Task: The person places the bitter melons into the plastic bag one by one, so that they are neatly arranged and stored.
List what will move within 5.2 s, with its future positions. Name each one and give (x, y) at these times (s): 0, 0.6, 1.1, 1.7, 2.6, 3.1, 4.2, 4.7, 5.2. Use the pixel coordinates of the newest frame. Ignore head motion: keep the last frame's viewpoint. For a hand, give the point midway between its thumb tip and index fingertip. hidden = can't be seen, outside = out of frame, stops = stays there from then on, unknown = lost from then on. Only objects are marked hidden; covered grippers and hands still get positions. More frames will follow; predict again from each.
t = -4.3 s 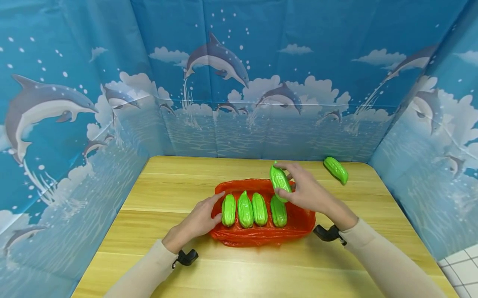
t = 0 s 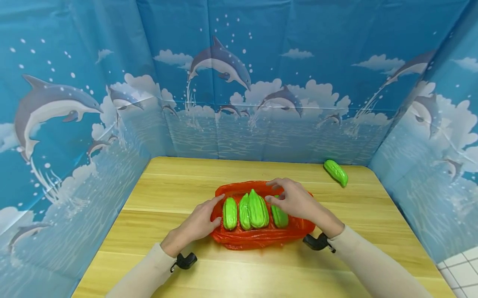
right hand: (273, 192) (296, 179) (321, 170) (331, 167) (343, 167) (347, 172) (345, 170) (340, 169) (338, 169)

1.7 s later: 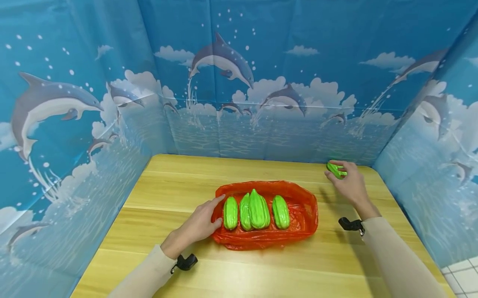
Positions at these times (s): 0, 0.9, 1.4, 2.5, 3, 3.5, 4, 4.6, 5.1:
green bitter melon: (339, 172) (340, 171) (338, 172) (338, 172) (334, 170) (331, 170) (326, 171) (319, 171) (313, 170)
right hand: (335, 167) (346, 167) (351, 172) (349, 171) (344, 170) (341, 169) (336, 171) (331, 169) (326, 167)

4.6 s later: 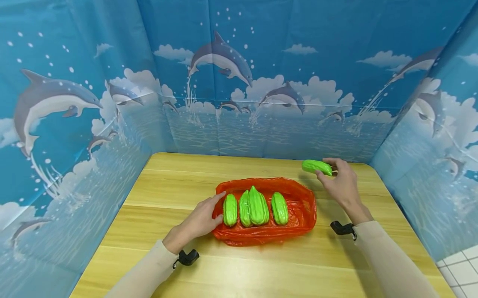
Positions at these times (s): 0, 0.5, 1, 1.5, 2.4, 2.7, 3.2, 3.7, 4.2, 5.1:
green bitter melon: (317, 168) (311, 167) (308, 168) (304, 169) (293, 176) (290, 179) (285, 185) (281, 190) (278, 193) (275, 197)
right hand: (329, 166) (324, 164) (320, 164) (318, 163) (305, 166) (301, 168) (294, 172) (289, 175) (285, 178) (280, 183)

